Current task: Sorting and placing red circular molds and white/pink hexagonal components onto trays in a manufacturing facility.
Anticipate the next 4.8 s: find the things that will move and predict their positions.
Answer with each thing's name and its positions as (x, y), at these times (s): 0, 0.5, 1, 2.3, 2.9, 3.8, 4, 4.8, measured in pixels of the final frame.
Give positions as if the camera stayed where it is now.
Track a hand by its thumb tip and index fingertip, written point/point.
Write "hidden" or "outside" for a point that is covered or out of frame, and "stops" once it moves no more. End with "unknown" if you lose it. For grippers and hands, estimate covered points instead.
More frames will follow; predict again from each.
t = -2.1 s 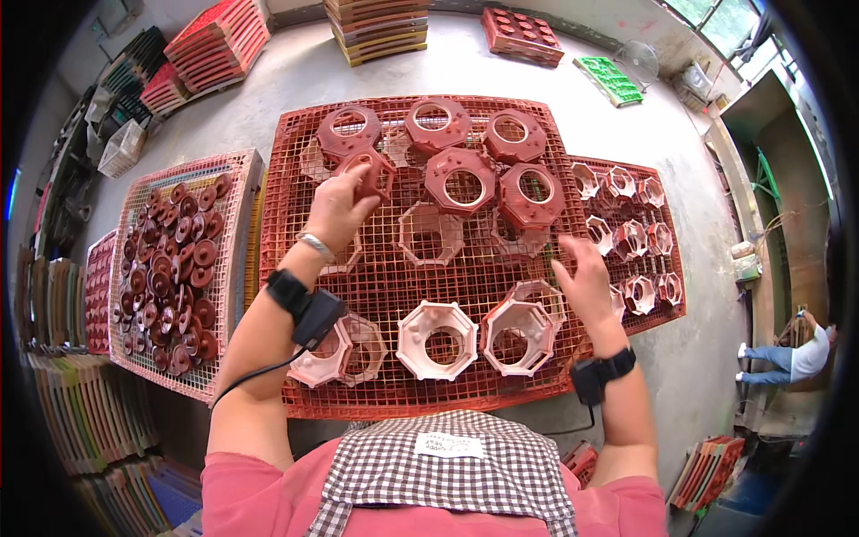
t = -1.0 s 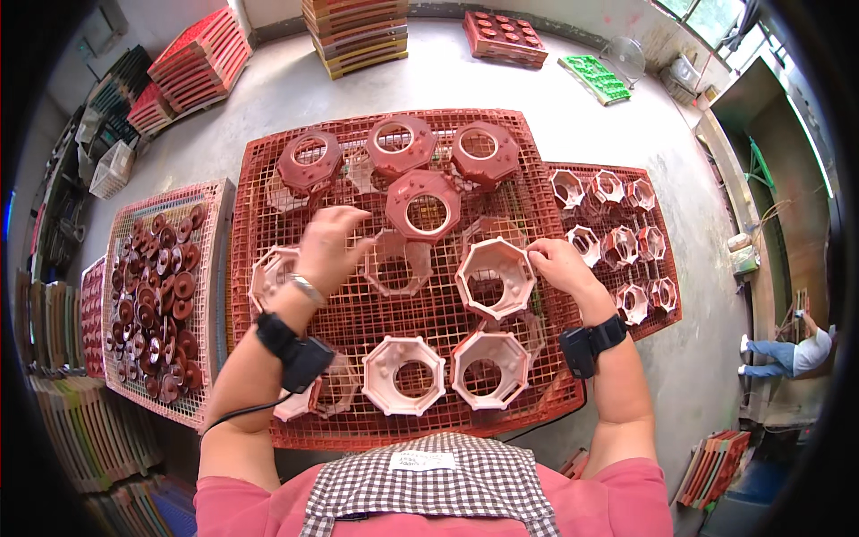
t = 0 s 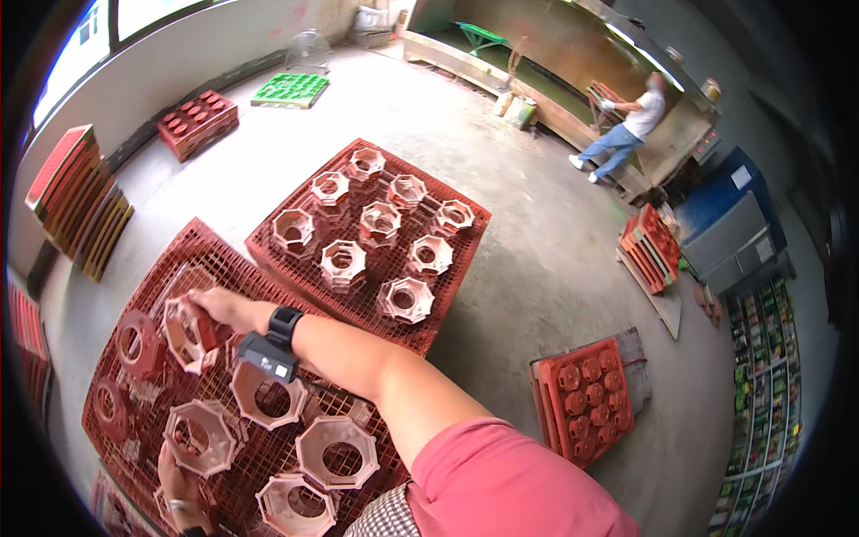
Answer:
octagonal red and white component: (270, 393) (270, 393) (270, 393) (270, 393) (270, 393) (253, 359) stops
octagonal red and white component: (201, 438) (198, 438) (198, 438) (198, 438) (198, 438) (213, 427) stops
octagonal red and white component: (192, 333) (203, 332) (196, 334) (195, 298) (192, 291) stops
octagonal red and white component: (138, 344) (138, 344) (118, 344) (138, 366) stops
octagonal red and white component: (110, 407) (110, 407) (109, 398) (114, 434) stops
octagonal red and white component: (337, 452) (337, 452) (337, 452) (337, 452) (337, 452) (337, 452) (337, 452) (354, 428)
left hand: (167, 435)/(172, 425) (161, 430)/(151, 420) (133, 414)/(117, 402) (159, 398)/(148, 382) (185, 428)/(176, 419) (192, 420)/(185, 418) (157, 462)/(146, 457) (165, 498)/(164, 497)
right hand: (191, 290)/(190, 314) (191, 304)/(187, 289) (126, 349)/(121, 337) (213, 268)/(225, 268) (258, 331)/(271, 317) (275, 322)/(279, 303) (324, 393)/(324, 373) (354, 391)/(358, 383)

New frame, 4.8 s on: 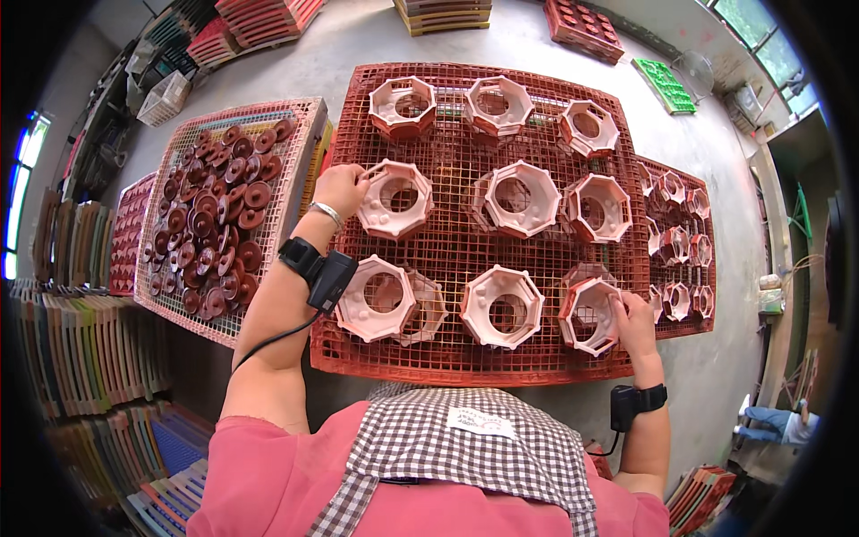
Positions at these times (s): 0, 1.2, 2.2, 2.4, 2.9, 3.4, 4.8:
octagonal red and white component: (522, 199) (497, 198) stops
octagonal red and white component: (374, 298) (381, 300) (380, 312) (380, 312) (380, 312) (380, 312) (390, 315)
left hand: (368, 179)/(363, 178) (346, 292)/(348, 277) (315, 290)/(304, 276) (319, 293)/(306, 282) (320, 281)/(314, 287) (321, 287)/(310, 286) (358, 290)/(356, 273)
right hand: (617, 298)/(619, 298) (527, 189)/(531, 172) (615, 211)/(617, 202) (615, 214)/(617, 205) (612, 209)/(619, 205) (589, 149)/(593, 140) (617, 305)/(618, 301)

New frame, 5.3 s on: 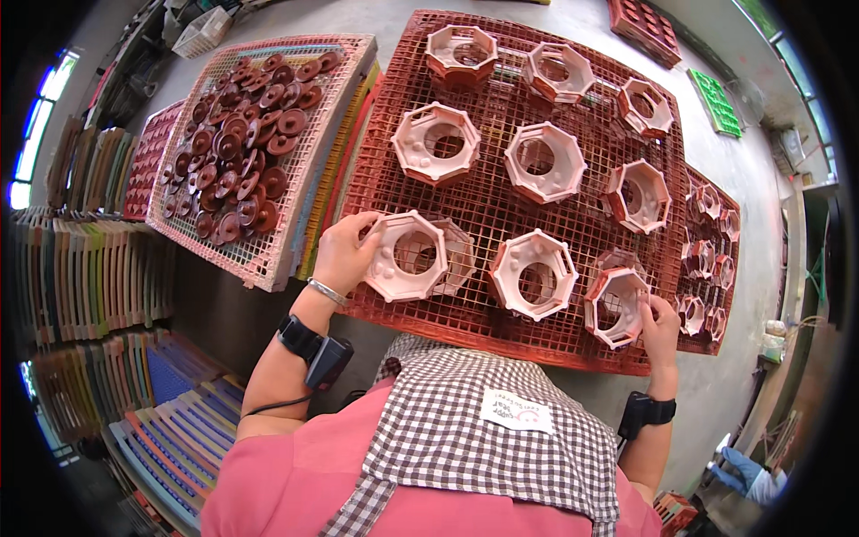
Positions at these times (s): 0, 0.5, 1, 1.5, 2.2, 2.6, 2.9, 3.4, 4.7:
octagonal red and white component: (436, 142) (436, 142) (439, 141) (427, 140) (428, 139) (425, 136) (425, 137) (607, 180) (676, 239)
octagonal red and white component: (639, 196) (639, 196) (639, 196) (628, 194) (629, 203) (635, 202) (630, 200) (732, 277) (727, 275)
octagonal red and white component: (545, 161) (545, 161) (545, 161) (545, 161) (547, 161) (541, 163) (544, 161) (696, 238) (719, 260)
octagonal red and white component: (644, 107) (644, 107) (644, 107) (644, 107) (644, 107) (643, 104) (649, 105) (765, 192) (745, 216)
octagonal red and white component: (558, 72) (558, 72) (558, 72) (558, 72) (558, 72) (553, 67) (558, 69) (724, 136) (735, 204)
octagonal red and white component: (462, 54) (462, 54) (462, 54) (462, 54) (462, 54) (455, 48) (463, 49) (643, 66) (701, 178)
octagonal red and white component: (405, 255) (416, 251) (416, 251) (416, 251) (416, 251) (421, 251) (421, 257) (628, 374) (688, 319)
octagonal red and white component: (534, 274) (532, 274) (520, 289) (515, 289) (515, 289) (512, 290) (502, 286) (627, 359) (684, 332)
octagonal red and white component: (617, 307) (634, 301) (634, 301) (634, 301) (634, 301) (626, 301) (620, 307) (704, 388) (717, 335)
red mesh tray: (537, 185) (537, 185) (537, 185) (537, 185) (537, 185) (535, 179) (544, 185) (674, 265) (709, 261)
left hand: (377, 232)/(376, 214) (411, 183)/(406, 149) (415, 174)/(412, 165) (403, 175)/(401, 160) (530, 207)/(532, 186) (379, 149)/(370, 131) (336, 184)/(347, 201) (456, 200)/(470, 217) (616, 266)/(608, 286)
right hand: (645, 303)/(644, 298) (564, 260)/(570, 241) (552, 264)/(554, 252) (655, 204)/(660, 202) (667, 216)/(670, 214) (661, 271)/(659, 279) (672, 270)/(657, 289) (738, 349)/(719, 348) (738, 313)/(728, 321)

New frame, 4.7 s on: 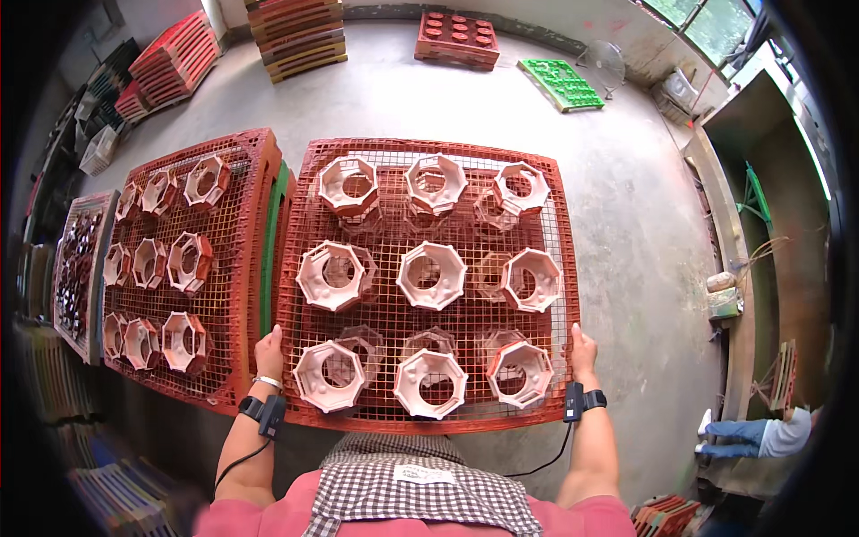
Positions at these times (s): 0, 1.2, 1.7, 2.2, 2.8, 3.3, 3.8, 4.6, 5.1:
octagonal red and white component: (331, 275) (350, 279) (348, 276) (365, 348) hidden hidden hidden hidden hidden
octagonal red and white component: (532, 281) (528, 283) (529, 268) (531, 253) hidden hidden hidden hidden hidden
octagonal red and white component: (431, 275) (435, 280) (426, 282) (425, 293) hidden hidden hidden hidden hidden
octagonal red and white component: (435, 184) (433, 198) (417, 211) (412, 232) hidden hidden hidden hidden hidden
octagonal red and white component: (348, 184) (360, 200) (347, 209) (341, 225) hidden hidden hidden hidden hidden
octagonal red and white component: (329, 376) (348, 368) (350, 363) (439, 364) hidden hidden hidden hidden hidden
octagonal red and white component: (431, 384) (438, 372) (444, 361) hidden hidden hidden hidden hidden hidden
octagonal red and white component: (519, 373) (519, 366) (527, 348) (539, 315) hidden hidden hidden hidden hidden
red mesh tray: (427, 282) (431, 287) (429, 288) (397, 425) stops
left hand: (276, 325)/(278, 347) (298, 340)/(303, 348) (300, 366)/(313, 382) (304, 402)/(311, 407) outside outside (461, 509)/(463, 496) (469, 535)/(461, 527) outside
right hand: (577, 325)/(567, 340) (571, 324)/(561, 329) (571, 341)/(558, 346) (596, 313)/(595, 316) (311, 448)/(326, 445) (235, 532)/(239, 526) outside outside outside

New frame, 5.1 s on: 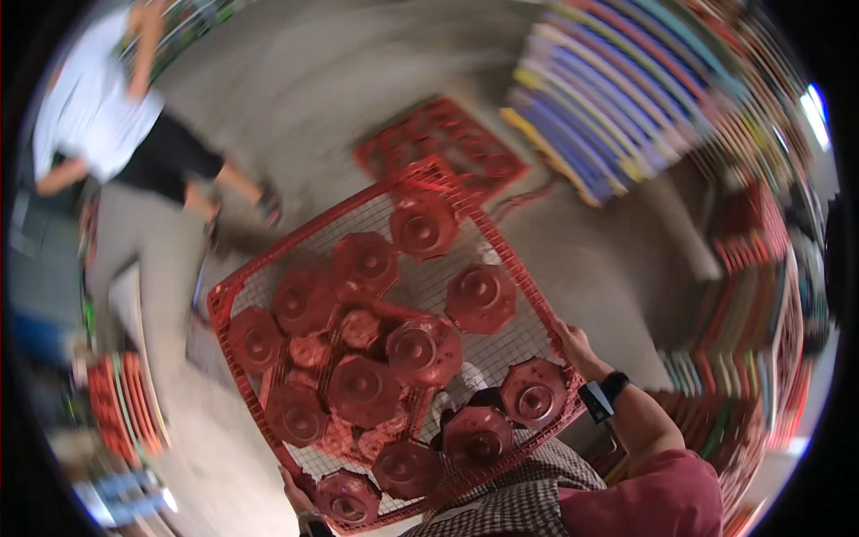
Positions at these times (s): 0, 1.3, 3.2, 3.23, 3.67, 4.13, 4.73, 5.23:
red mesh tray of octagonal pots: (396, 356) (709, 423) (673, 451) stops
round red lid with knob: (348, 505) (722, 329) (741, 384) (740, 383) (750, 388) (740, 412) (718, 445) (721, 445)
round red lid with knob: (407, 471) (714, 394) (722, 431) (724, 430) (753, 408) (751, 420) (731, 449) (730, 447)
round red lid with knob: (481, 444) (689, 454) (686, 475) (686, 475) (686, 475) (686, 475) (695, 473) (705, 446)
round red lid with knob: (536, 399) (682, 498) (647, 518) (647, 518) (647, 518) (647, 518) (647, 518) (630, 518)
round red lid with knob: (360, 388) (727, 413) (709, 453) stops
round red lid with knob: (415, 349) (720, 454) (695, 485) stops
left hand: (272, 463)/(297, 464) (723, 294)/(707, 302) (716, 382)/(722, 385) (715, 382)/(721, 385) (728, 388)/(732, 385) (728, 419)/(718, 428) (712, 447)/(700, 458) (708, 445)/(701, 452)
right hand: (556, 315)/(549, 334) outside/(622, 533) (701, 439)/(701, 443) (704, 437)/(703, 441) (729, 417)/(731, 420) (723, 425)/(723, 432) (693, 472)/(692, 477) (633, 516)/(630, 523)

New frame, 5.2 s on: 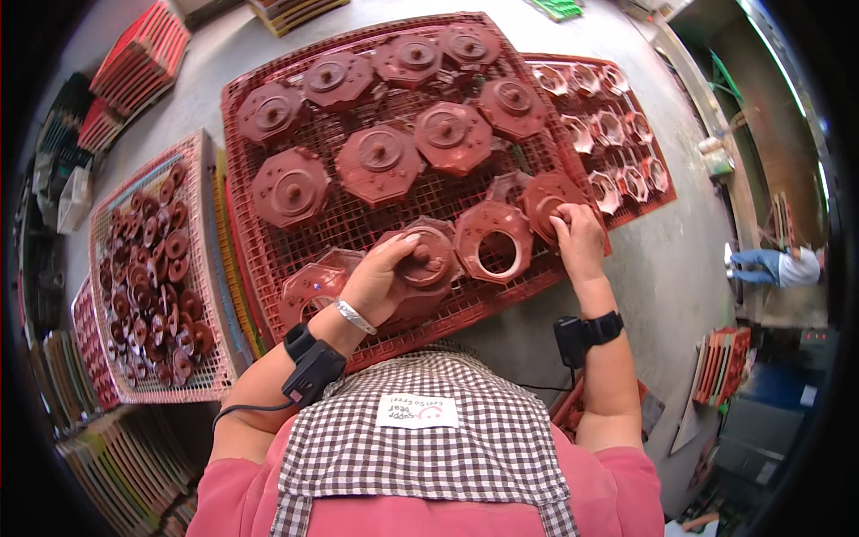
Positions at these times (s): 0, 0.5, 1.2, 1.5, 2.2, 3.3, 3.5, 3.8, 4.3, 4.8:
round red lid with knob: (423, 264) (451, 250) (242, 265) (178, 271) (118, 300) hidden hidden hidden hidden hidden
round red lid with knob: (424, 260) (450, 247) (241, 262) (176, 268) (117, 299) hidden hidden hidden hidden hidden
round red lid with knob: (425, 255) (445, 244) (236, 261) (173, 268) (117, 297) hidden hidden hidden hidden hidden
round red lid with knob: (554, 215) (556, 200) (405, 236) (172, 266) (115, 297) hidden hidden hidden hidden hidden
round red lid with knob: (378, 153) (378, 153) (378, 153) (378, 153) (378, 153) (387, 151) (365, 189) (392, 178) (424, 166) (425, 173)
round red lid with knob: (446, 130) (446, 130) (446, 130) (446, 130) (446, 130) (446, 130) (450, 131) (456, 132) (457, 130) (424, 162)
left hand: (412, 238)/(429, 236) (442, 226)/(455, 227) (373, 210)/(400, 209) (157, 267)/(163, 258) (108, 289)/(119, 290) (307, 169)/(334, 165) (342, 161)/(371, 157) (371, 153)/(398, 149) (412, 141)/(435, 143) (411, 147)/(430, 144)
right hand: (551, 217)/(559, 207) (560, 209)/(565, 202) (397, 242)/(393, 219) (386, 251)/(382, 242) (298, 321)/(300, 318) (380, 150)/(387, 143) (425, 129)/(432, 123) (458, 130)/(465, 127) (460, 128)/(467, 123) (513, 100)/(520, 95)

